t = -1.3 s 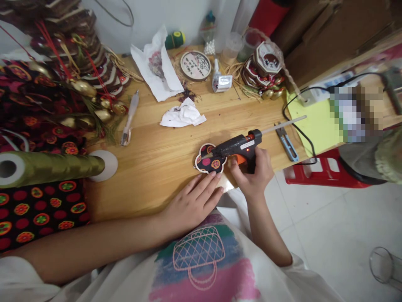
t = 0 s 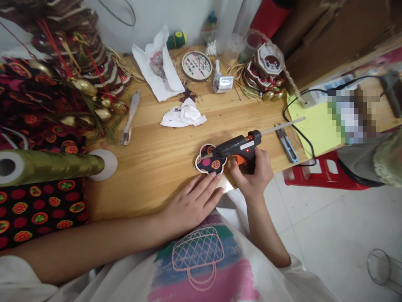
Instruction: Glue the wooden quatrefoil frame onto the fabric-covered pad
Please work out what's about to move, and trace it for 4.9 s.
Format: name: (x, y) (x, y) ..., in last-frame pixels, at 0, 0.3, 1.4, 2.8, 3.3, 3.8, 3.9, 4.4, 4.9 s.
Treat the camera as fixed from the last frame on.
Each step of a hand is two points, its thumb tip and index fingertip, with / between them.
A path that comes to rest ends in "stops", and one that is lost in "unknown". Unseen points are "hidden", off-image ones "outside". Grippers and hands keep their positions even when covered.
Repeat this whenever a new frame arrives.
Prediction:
black hot glue gun with orange trigger: (240, 147) (240, 147) (240, 147) (242, 147) (246, 146) (248, 145) stops
quatrefoil fabric pad with wooden frame: (210, 160) (210, 161) (210, 161) (210, 161) (214, 164) (210, 169) (209, 169) (205, 169) (206, 168)
left hand: (211, 202)/(220, 188) (211, 201)/(220, 187) (212, 202)/(221, 187) (211, 201)/(221, 188) (210, 200)/(219, 190) (204, 193)/(221, 184) (203, 193)/(217, 185) (203, 193)/(212, 185) (204, 193)/(212, 186)

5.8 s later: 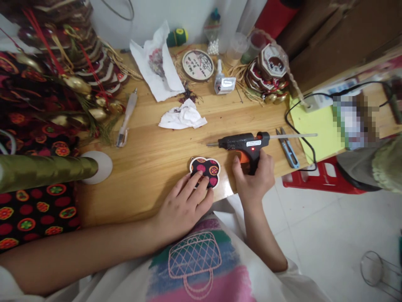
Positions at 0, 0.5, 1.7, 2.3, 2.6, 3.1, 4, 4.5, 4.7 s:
left hand: (202, 198)/(211, 191) (202, 198)/(211, 190) (193, 147)/(193, 139) (198, 153)/(198, 143) (193, 159)/(206, 154) (198, 156)/(208, 162) (192, 151)/(201, 156) stops

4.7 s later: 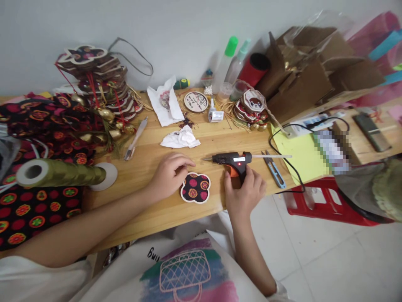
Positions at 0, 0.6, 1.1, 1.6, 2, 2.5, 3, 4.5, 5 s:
left hand: (184, 167)/(194, 169) (185, 166)/(194, 165) (186, 164)/(193, 153) (181, 164)/(195, 154) (182, 160)/(196, 157) (180, 157)/(196, 160) (180, 156)/(196, 163) (199, 175)/(200, 176) (199, 170)/(197, 171)
right hand: (228, 172)/(243, 165) (227, 171)/(242, 165) (228, 171)/(242, 165) (235, 179)/(233, 171) (197, 167)/(191, 164) (195, 177)/(200, 183) (198, 180)/(205, 189) (208, 172)/(210, 180) (209, 171)/(211, 174)

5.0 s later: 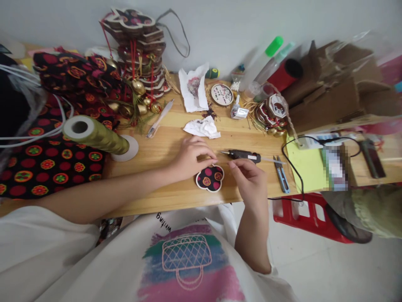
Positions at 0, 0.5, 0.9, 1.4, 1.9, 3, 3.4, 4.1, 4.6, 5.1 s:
left hand: (217, 160)/(215, 161) (214, 153)/(215, 156) (222, 141)/(215, 139) (188, 152)/(160, 131) (180, 209)/(161, 195) (213, 193)/(214, 192) (210, 210)/(209, 212) (204, 211)/(205, 212) (220, 228)/(218, 231) (216, 219)/(211, 220)
right hand: (230, 163)/(229, 166) (235, 169)/(230, 169) (232, 175)/(226, 174) (232, 179)/(225, 178) (187, 191)/(192, 170) (217, 235)/(210, 237) (226, 199)/(218, 194) (217, 219)/(210, 222) (233, 230)/(227, 233) (214, 228)/(208, 223)

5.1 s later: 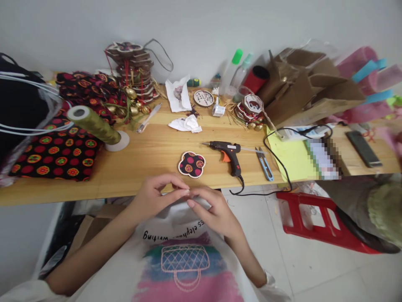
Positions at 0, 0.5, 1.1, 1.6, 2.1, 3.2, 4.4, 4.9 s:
left hand: (188, 191)/(186, 194) (193, 210)/(195, 216) (184, 179)/(189, 181) (188, 176)/(195, 178) (186, 174)/(191, 176) (187, 153)/(190, 154) (191, 136)/(189, 137) (190, 137)/(187, 135)
right hand: (189, 202)/(184, 200) (193, 197)/(194, 168) (207, 202)/(194, 189) (206, 184)/(197, 176) (195, 182)/(183, 163) (204, 160)/(198, 155) (190, 137)/(195, 145) (194, 116)/(193, 128)

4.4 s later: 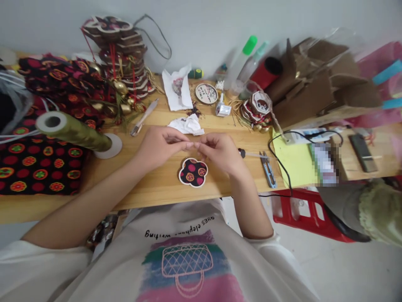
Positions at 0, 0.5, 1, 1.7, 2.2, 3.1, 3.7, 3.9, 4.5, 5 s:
left hand: (195, 145)/(191, 145) (193, 146)/(189, 142) (196, 152)/(191, 142) (198, 151)/(191, 149) (197, 147)/(189, 146) (197, 150)/(188, 145) (195, 149)/(187, 145) (193, 155)/(183, 149) (188, 150)/(191, 151) (186, 153)/(188, 156)
right hand: (193, 145)/(198, 153) (199, 125)/(196, 136) (231, 119)/(191, 132) (238, 126)/(188, 125) (246, 117)/(194, 130) (253, 120)/(195, 135) (281, 102)/(207, 117) (273, 100)/(205, 114) (282, 94)/(213, 120) (268, 97)/(209, 122)

